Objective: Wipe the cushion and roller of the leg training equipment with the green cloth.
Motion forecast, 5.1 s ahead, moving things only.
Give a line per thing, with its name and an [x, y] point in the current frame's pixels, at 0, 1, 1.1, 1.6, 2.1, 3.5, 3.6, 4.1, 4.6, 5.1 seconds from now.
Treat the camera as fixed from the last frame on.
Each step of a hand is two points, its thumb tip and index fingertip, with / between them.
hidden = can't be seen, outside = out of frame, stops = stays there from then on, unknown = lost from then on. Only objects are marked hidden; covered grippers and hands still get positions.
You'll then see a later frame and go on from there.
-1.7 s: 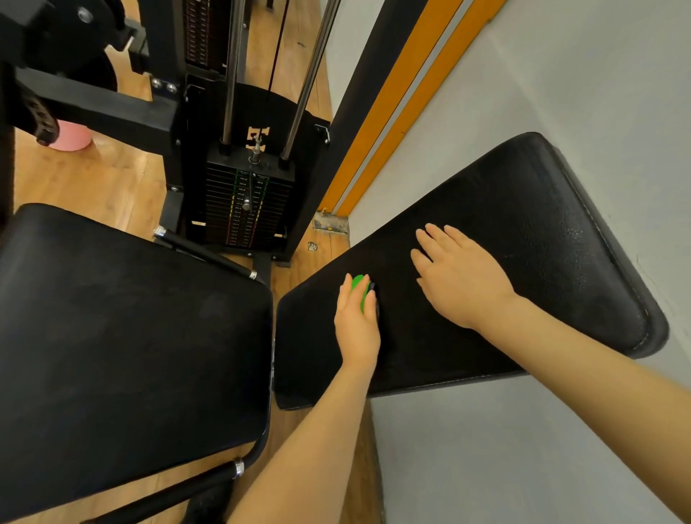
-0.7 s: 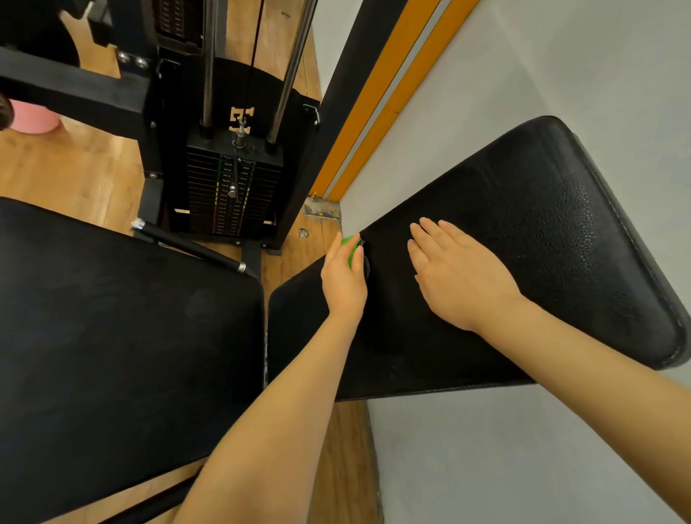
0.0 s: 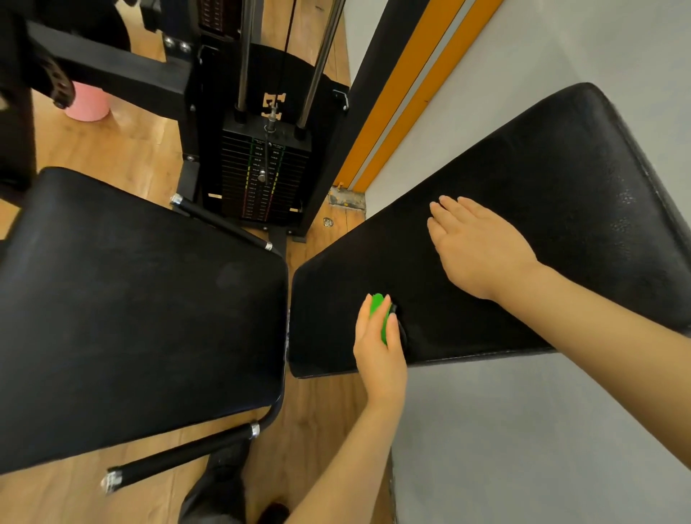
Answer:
green cleaning cloth: [382, 314] [357, 309] [368, 292] [355, 229] [347, 292] [316, 278] [315, 307] [308, 282] [300, 311] [297, 274]
left hand: [391, 316]/[385, 296] [364, 311]/[358, 292] [374, 294]/[371, 274] [359, 223]/[359, 213] [355, 296]/[353, 276] [320, 276]/[319, 263] [321, 307]/[318, 290] [310, 280]/[309, 269] [304, 312]/[302, 297] [297, 275]/[293, 264]
right hand: [438, 243]/[423, 209] [402, 253]/[396, 223] [398, 252]/[392, 221] [392, 246]/[384, 216] [368, 262]/[362, 234] [345, 284]/[342, 256] [343, 287]/[339, 258] [331, 301]/[326, 275] [326, 303]/[322, 277] [323, 302]/[320, 277]

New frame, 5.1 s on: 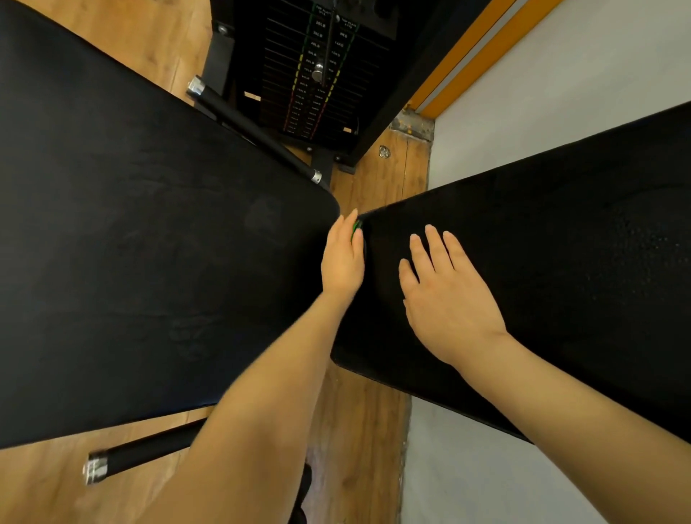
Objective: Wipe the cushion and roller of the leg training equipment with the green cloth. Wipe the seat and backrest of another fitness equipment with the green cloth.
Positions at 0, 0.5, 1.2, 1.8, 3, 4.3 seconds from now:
green cleaning cloth: [356, 227] [341, 282] [221, 332] hidden hidden hidden
left hand: [356, 229]/[352, 210] [345, 278]/[342, 260] [230, 329]/[209, 300] unknown
right hand: [401, 288]/[400, 246] [401, 291]/[399, 249] [365, 302]/[346, 254] unknown

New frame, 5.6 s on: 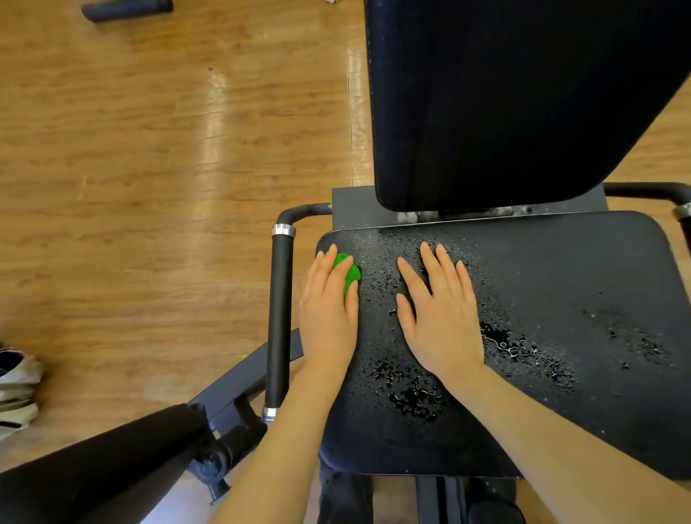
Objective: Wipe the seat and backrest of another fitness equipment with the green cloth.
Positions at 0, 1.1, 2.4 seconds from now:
green cleaning cloth: [348, 273] [344, 244] [359, 303]
left hand: [350, 283]/[348, 259] [346, 247]/[344, 229] [364, 308]/[362, 286]

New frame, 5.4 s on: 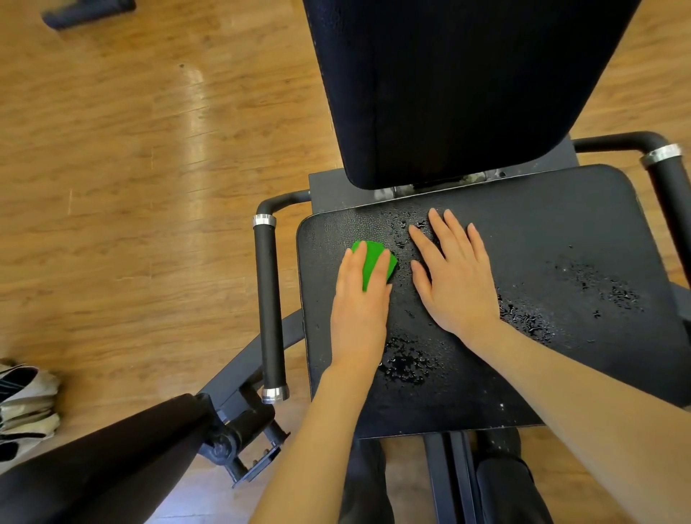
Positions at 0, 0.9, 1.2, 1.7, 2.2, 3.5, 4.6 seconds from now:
green cleaning cloth: [374, 263] [389, 272] [391, 218] [395, 269] [403, 217] [407, 301] [397, 281]
left hand: [387, 283]/[384, 249] [400, 296]/[397, 265] [396, 242]/[390, 211] [405, 294]/[400, 259] [409, 241]/[404, 208] [423, 315]/[415, 298] [404, 299]/[402, 279]
right hand: [417, 258]/[419, 224] [449, 252]/[454, 219] [449, 252]/[455, 219] [449, 253]/[454, 219] [454, 255]/[456, 224] [455, 294]/[454, 262] [447, 303]/[450, 265]

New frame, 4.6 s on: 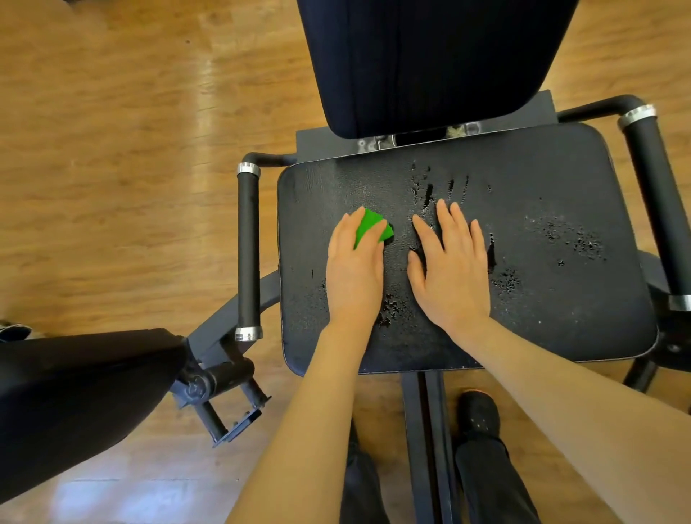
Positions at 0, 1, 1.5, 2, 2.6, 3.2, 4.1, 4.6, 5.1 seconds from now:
green cleaning cloth: [371, 228] [353, 248] [344, 257] [332, 221] [314, 240] [299, 284] [314, 301] [324, 335] [335, 300]
right hand: [418, 249]/[424, 214] [418, 249]/[423, 215] [391, 268]/[393, 233] [391, 270]/[394, 239] [391, 269]/[395, 237] [390, 268]/[393, 237] [415, 292]/[428, 255] stops

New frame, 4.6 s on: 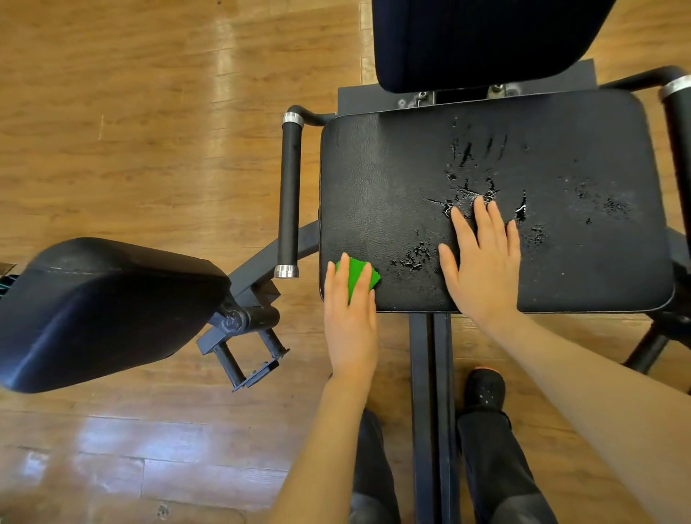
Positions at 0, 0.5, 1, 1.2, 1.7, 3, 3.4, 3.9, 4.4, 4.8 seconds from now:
green cleaning cloth: [357, 277] [370, 245] [381, 229] [382, 226] [393, 252] [411, 276] [420, 206] [429, 276] [439, 221] [448, 290]
left hand: [367, 293]/[366, 268] [377, 264]/[376, 240] [386, 248]/[385, 223] [386, 247]/[387, 221] [397, 269]/[399, 240] [416, 295]/[424, 267] [420, 224]/[421, 200] [432, 299]/[439, 268] [440, 243]/[444, 217] [447, 312]/[457, 282]
right hand: [448, 240]/[463, 208] [448, 242]/[463, 208] [448, 242]/[463, 208] [448, 243]/[464, 208] [449, 242]/[465, 208] [477, 230]/[481, 202] [483, 233]/[487, 202] stops

